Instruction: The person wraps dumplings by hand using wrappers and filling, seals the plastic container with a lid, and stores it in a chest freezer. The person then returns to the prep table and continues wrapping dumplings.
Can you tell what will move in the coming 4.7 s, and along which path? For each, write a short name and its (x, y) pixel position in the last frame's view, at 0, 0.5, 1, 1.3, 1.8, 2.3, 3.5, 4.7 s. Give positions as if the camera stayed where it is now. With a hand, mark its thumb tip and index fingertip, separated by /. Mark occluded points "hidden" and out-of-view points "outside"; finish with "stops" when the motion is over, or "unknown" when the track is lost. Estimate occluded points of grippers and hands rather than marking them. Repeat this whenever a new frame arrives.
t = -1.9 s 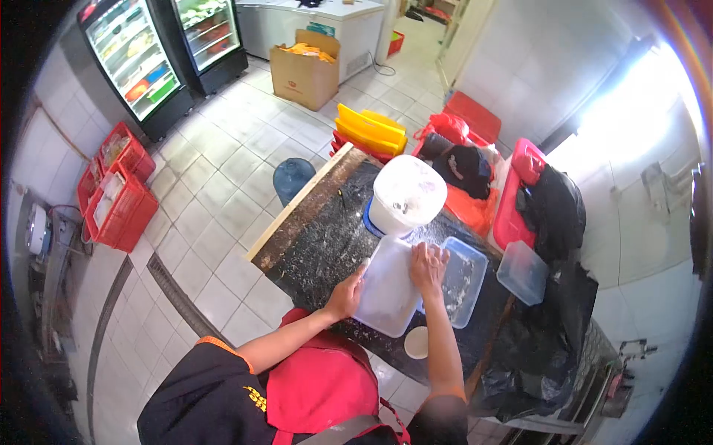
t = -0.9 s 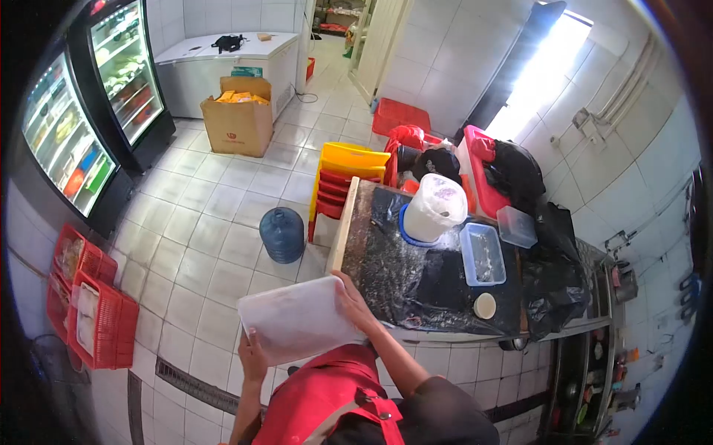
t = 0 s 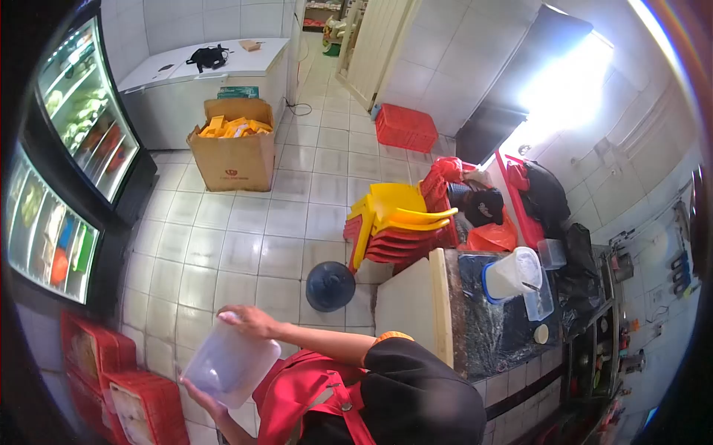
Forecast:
large sealed translucent plastic container: (231, 363) (145, 248) (136, 157) (140, 123) (155, 97) (177, 73) (176, 67) hidden
white chest freezer lid: (154, 69) (154, 69) (154, 69) (154, 69) (154, 69) (160, 70) (172, 23) (242, 28)
left hand: (181, 379)/(191, 366) (113, 249)/(120, 249) (106, 171)/(111, 174) (95, 180)/(95, 182) (124, 102)/(124, 102) (137, 96)/(139, 97) (146, 19)/(140, 18) (163, 84)/(164, 85)
right hand: (223, 315)/(221, 313) (151, 202)/(156, 206) (156, 149)/(157, 159) (154, 117)/(153, 122) (159, 94)/(162, 99) (180, 71)/(183, 75) (179, 61)/(183, 66) (183, 64)/(188, 62)

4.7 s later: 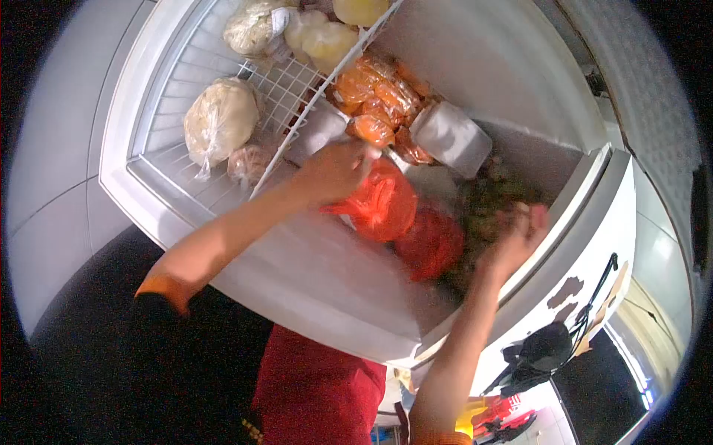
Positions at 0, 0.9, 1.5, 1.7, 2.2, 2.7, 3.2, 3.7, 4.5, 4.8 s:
white chest freezer lid: (652, 100) (652, 100) (652, 100) (652, 100) (652, 100) hidden (559, 80) (492, 238) stops
translucent plastic container of wrappers: (317, 128) (300, 121) (329, 121) (362, 140) (443, 416) outside outside (401, 432) outside outside
translucent rectangular plastic lid: (317, 126) (324, 122) (330, 119) (362, 137) (447, 419) outside outside (403, 434) outside outside
left hand: (362, 164)/(363, 154) (333, 130)/(335, 123) (352, 134)/(353, 128) (384, 145)/(393, 136) unknown
right hand: (521, 213)/(537, 210) (498, 341)/(526, 338) (506, 365)/(523, 359) (501, 369)/(525, 367) outside/(477, 406) outside outside outside/(386, 443) outside outside

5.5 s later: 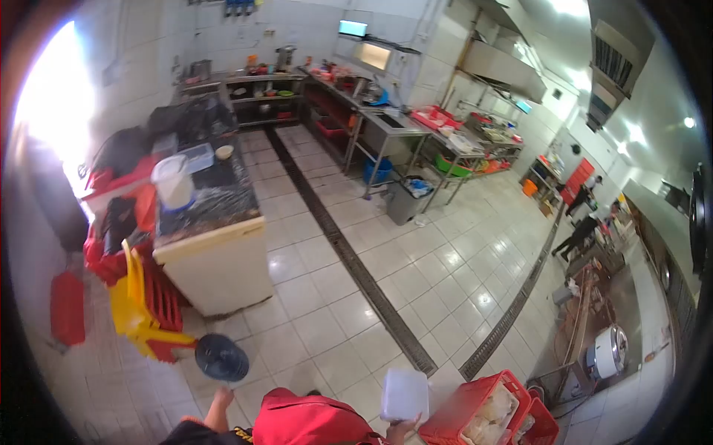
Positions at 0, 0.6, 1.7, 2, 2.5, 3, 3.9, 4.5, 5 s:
translucent plastic container of wrappers: (404, 397) (400, 277) (317, 141) (270, 134) (215, 137) (195, 151) (188, 150) stops
translucent rectangular plastic lid: (405, 395) (404, 250) (312, 126) (267, 114) (224, 119) (207, 108) (203, 98) (199, 122) (198, 119)
flour-dusted open plastic container: (197, 158) (197, 158) (197, 158) (197, 158) (193, 155) (207, 151) (211, 176) stops
left hand: (232, 369)/(232, 367) (266, 222)/(260, 217) (215, 159)/(205, 157) (208, 157)/(198, 161) (200, 158)/(183, 166) (222, 154)/(208, 158) (225, 172)/(212, 178) (244, 181)/(235, 190) (244, 184)/(235, 191)
right hand: (420, 411)/(415, 400) (416, 290)/(408, 290) (336, 136)/(329, 142) (287, 124)/(281, 131) (225, 130)/(222, 138) (208, 138)/(209, 143) (203, 154)/(198, 151) (183, 152)/(166, 155) (180, 152)/(161, 152)

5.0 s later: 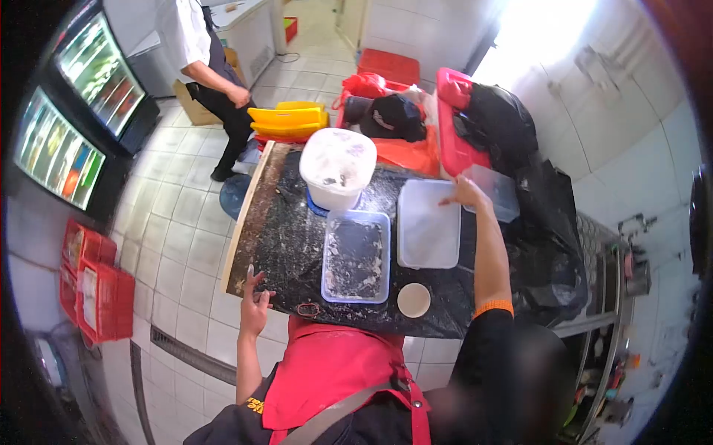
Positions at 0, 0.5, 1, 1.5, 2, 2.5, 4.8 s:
translucent rectangular plastic lid: (429, 224) (490, 273) (479, 277) stops
white paper towel: hidden (427, 227) (425, 228) (485, 224) (469, 291) stops
left hand: (267, 293)/(251, 268) (290, 264)/(283, 237) (284, 268)/(280, 242) (275, 272)/(270, 250) (298, 254)/(299, 233) (292, 267)/(292, 248) (243, 370)/(243, 368)
right hand: (442, 210)/(449, 170) (512, 251)/(515, 247) (420, 267)/(422, 259) (543, 245)/(541, 243) (474, 320)/(475, 314) (454, 238)/(458, 230) (368, 196)/(376, 188)

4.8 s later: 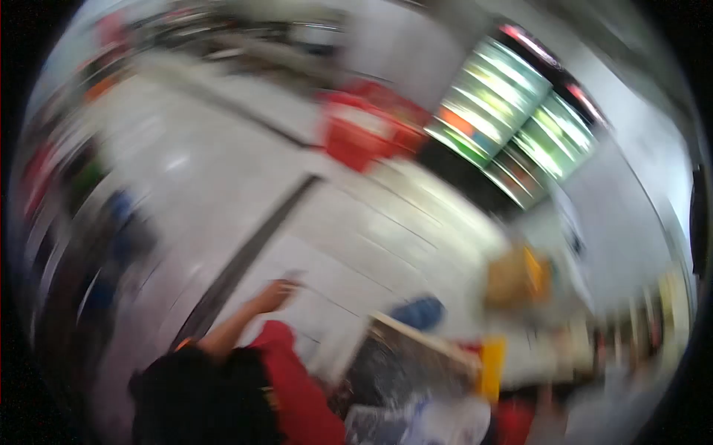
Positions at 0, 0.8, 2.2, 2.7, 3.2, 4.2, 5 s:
stack of yellow dumpling wrappers: hidden outside hidden outside outside (400, 420) (396, 422)
left hand: (290, 297)/(291, 297) (325, 158)/(332, 160) unknown
right hand: (430, 444)/outside outside unknown

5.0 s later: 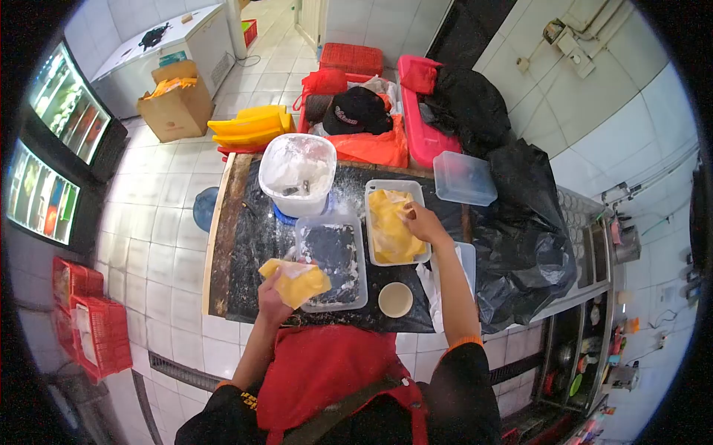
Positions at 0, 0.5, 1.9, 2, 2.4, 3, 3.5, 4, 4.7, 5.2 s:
stack of yellow dumpling wrappers: (296, 283) (315, 265) (335, 248) (336, 255) (327, 276) (308, 290) (317, 300) (316, 293) (322, 293) (289, 296)
folded yellow dumpling: hidden hidden hidden hidden hidden hidden hidden hidden (338, 279) (310, 247)
left hand: (275, 267)/(295, 251) (298, 249)/(316, 232) (313, 234)/(344, 228) (314, 237)/(344, 229) (323, 264)/(336, 256) (300, 276)/(308, 271) (324, 289)/(324, 278) (324, 285)/(323, 276) (330, 288)/(330, 278) (279, 282)/(292, 273)
right hand: (404, 221)/(406, 209) (411, 220)/(415, 200) (346, 270)/(347, 255) (343, 280)/(343, 264) (349, 271)/(355, 256) (386, 309)/(398, 297) (341, 299)/(337, 277) (338, 289)/(338, 272) (335, 276)/(337, 260) (313, 233)/(317, 226)

